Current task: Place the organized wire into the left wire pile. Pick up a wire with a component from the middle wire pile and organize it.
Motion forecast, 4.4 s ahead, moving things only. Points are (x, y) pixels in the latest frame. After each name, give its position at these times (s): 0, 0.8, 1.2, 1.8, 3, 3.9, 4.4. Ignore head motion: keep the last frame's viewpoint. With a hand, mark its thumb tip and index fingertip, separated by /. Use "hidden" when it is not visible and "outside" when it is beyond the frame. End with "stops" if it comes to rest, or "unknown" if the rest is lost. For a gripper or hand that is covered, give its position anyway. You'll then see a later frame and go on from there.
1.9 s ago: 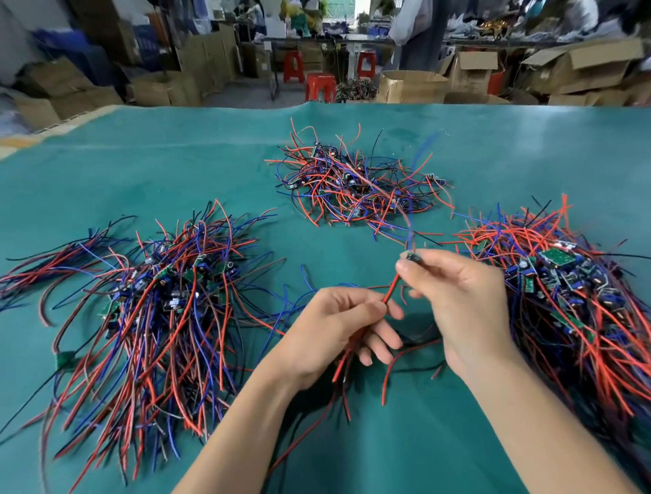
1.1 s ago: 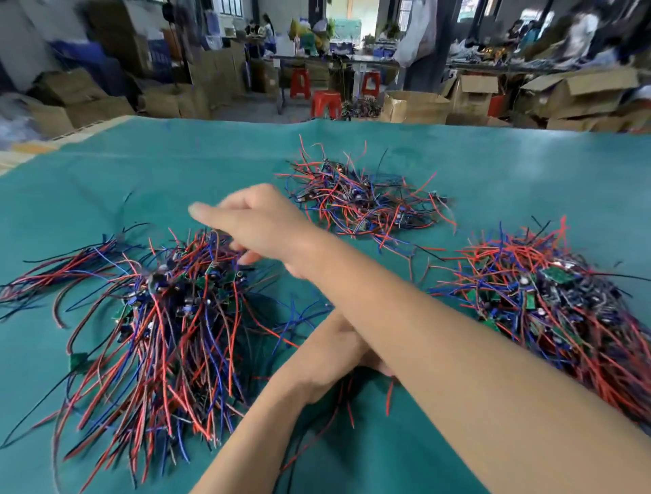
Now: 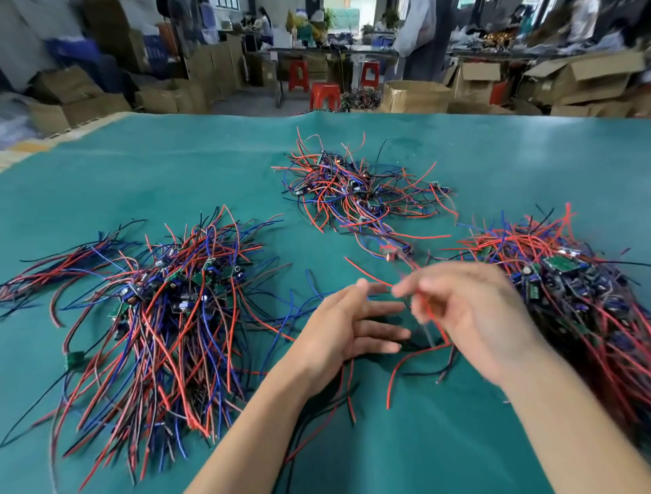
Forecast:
small circuit board with red, blue and black wires: (425, 300) (385, 298) (387, 300) (386, 299) (403, 316) (417, 274) (231, 119)
left hand: (369, 282)/(394, 293) (388, 307)/(390, 298) (380, 297)/(383, 305) (400, 311)/(386, 315) (405, 322)/(411, 339) (395, 310)/(412, 323) (393, 335)/(408, 340)
right hand: (418, 294)/(400, 296) (389, 297)/(384, 300) (394, 293)/(390, 291) (397, 293)/(391, 291) (513, 243)/(498, 246) (425, 256)/(425, 263) (228, 82)/(246, 124)

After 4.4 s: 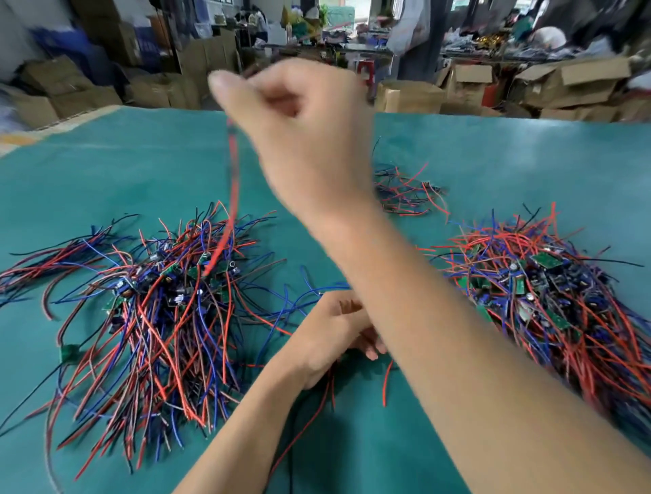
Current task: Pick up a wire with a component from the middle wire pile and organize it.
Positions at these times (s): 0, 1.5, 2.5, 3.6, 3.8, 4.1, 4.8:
small circuit board with red, blue and black wires: hidden (374, 297) (391, 324) (413, 265) (468, 221) (318, 108) hidden
left hand: (385, 327)/(400, 331) (375, 276)/(389, 303) (401, 325)/(388, 337) (390, 311)/(398, 323) (401, 318)/(408, 333) (389, 328)/(401, 334) (382, 318)/(392, 322)
right hand: (229, 78)/(246, 120) (369, 277)/(373, 272) (449, 239)/(459, 249) (409, 253)/(413, 250) (462, 209)/(470, 209) (304, 79)/(313, 111) (407, 268)/(404, 258)

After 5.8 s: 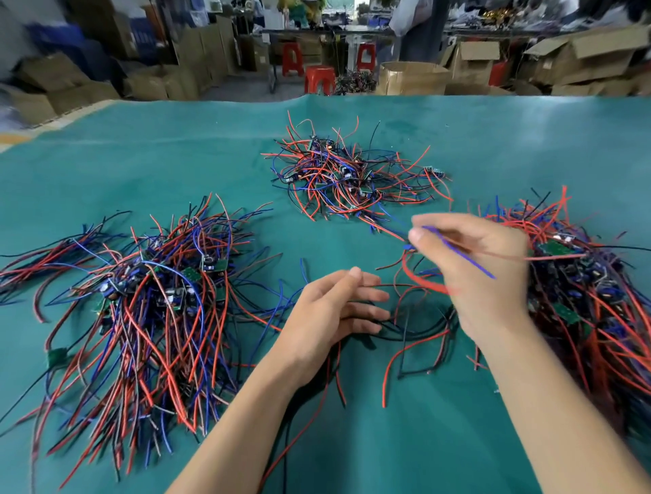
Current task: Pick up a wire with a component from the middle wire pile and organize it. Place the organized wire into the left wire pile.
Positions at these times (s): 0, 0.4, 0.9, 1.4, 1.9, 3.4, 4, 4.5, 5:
small circuit board with red, blue and black wires: (411, 247) (372, 278) (374, 279) (378, 292) (393, 302) (403, 195) hidden hidden hidden
small circuit board with red, blue and black wires: hidden hidden hidden hidden hidden hidden hidden (364, 192) (373, 259)
left hand: (360, 271)/(381, 286) (376, 290)/(380, 301) (373, 291)/(378, 291) (373, 306)/(375, 307) (381, 310)/(392, 322) (380, 297)/(398, 306) (374, 307)/(390, 311) (375, 304)/(389, 302) (360, 266)/(385, 279)
right hand: (412, 233)/(417, 219) (371, 262)/(377, 254) (375, 263)/(374, 268) (368, 268)/(364, 279) (426, 235)/(428, 253) (415, 200)/(413, 186) (315, 200)/(311, 193) (368, 197)/(370, 191) (376, 258)/(369, 249)

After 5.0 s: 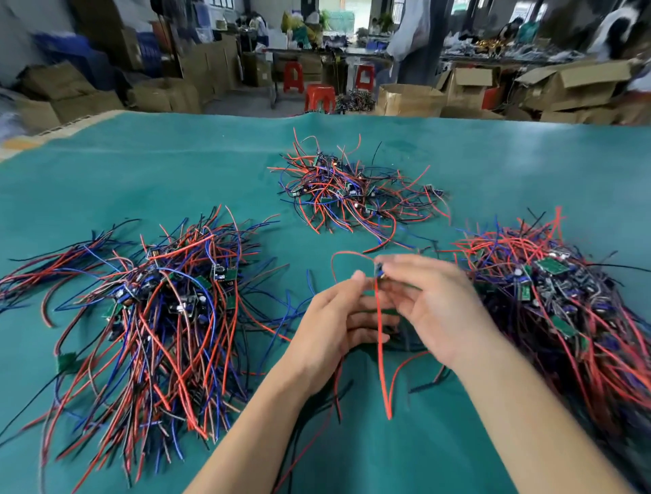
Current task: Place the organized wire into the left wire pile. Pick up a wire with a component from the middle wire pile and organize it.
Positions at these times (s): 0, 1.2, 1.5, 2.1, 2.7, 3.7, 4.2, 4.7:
small circuit board with red, blue and black wires: (379, 271) (411, 295) (386, 269) (410, 246) hidden hidden hidden hidden
small circuit board with red, blue and black wires: hidden hidden hidden hidden hidden (385, 235) (342, 278) (330, 280)
left hand: (367, 277)/(390, 291) (393, 313)/(400, 331) (373, 294)/(391, 296) (384, 302)/(398, 315) (385, 310)/(388, 297) (373, 297)/(385, 288) (348, 286)/(360, 272) (338, 279)/(342, 267)
right hand: (382, 271)/(376, 262) (465, 233)/(461, 240) (459, 235)/(451, 237) (400, 251)/(393, 256) (535, 253)/(579, 261) (421, 244)/(418, 231) (394, 292)/(373, 295) (366, 307)/(350, 309)

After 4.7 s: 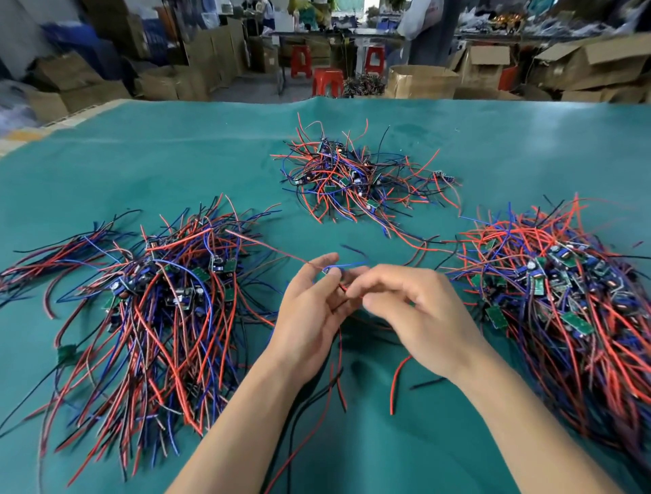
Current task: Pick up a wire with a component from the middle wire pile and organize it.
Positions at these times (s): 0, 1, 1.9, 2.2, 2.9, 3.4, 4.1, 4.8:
small circuit board with red, blue and black wires: (332, 272) (378, 284) (395, 300) (404, 315) (376, 283) (447, 236) hidden hidden
left hand: (340, 271)/(345, 259) (384, 286)/(373, 302) (396, 309)/(391, 311) (405, 318)/(400, 323) (369, 293)/(373, 273) (402, 307)/(417, 324) (395, 315)/(409, 313) (393, 314)/(404, 299)
right hand: (368, 300)/(351, 303) (372, 315)/(371, 285) (417, 257)/(422, 257) (481, 235)/(482, 236) (365, 291)/(363, 276) (432, 239)/(445, 232) (471, 221)/(488, 232) (424, 149)/(414, 147)

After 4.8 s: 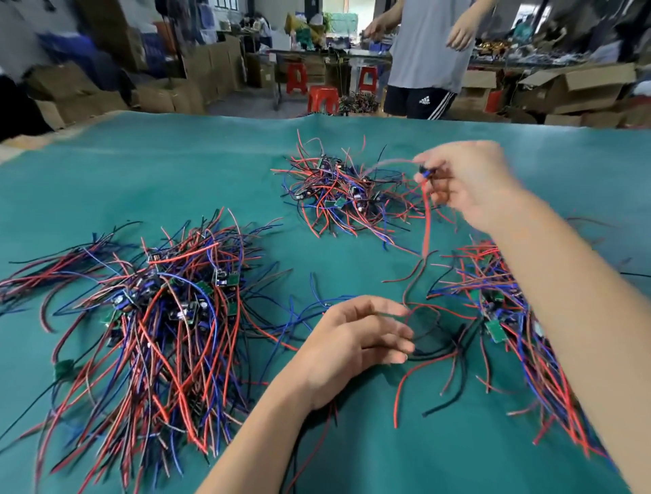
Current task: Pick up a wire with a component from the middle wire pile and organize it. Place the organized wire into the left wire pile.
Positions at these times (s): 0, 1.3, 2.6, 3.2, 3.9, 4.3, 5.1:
small circuit board with red, blue and black wires: (426, 172) (407, 313) outside hidden hidden hidden hidden
small circuit board with red, blue and black wires: hidden hidden hidden hidden (319, 282) (331, 283) (387, 313)
left hand: (396, 329)/(406, 314) (400, 325)/(408, 345) (393, 320)/(407, 332) (393, 323)/(404, 327) (332, 270)/(368, 281) (343, 276)/(372, 285) (403, 320)/(411, 340)
right hand: (424, 169)/(414, 167) (449, 260)/(448, 265) (626, 226)/(646, 235) (395, 233)/(402, 234) (380, 325)/(388, 338) (379, 347)/(383, 355) (388, 304)/(387, 307)

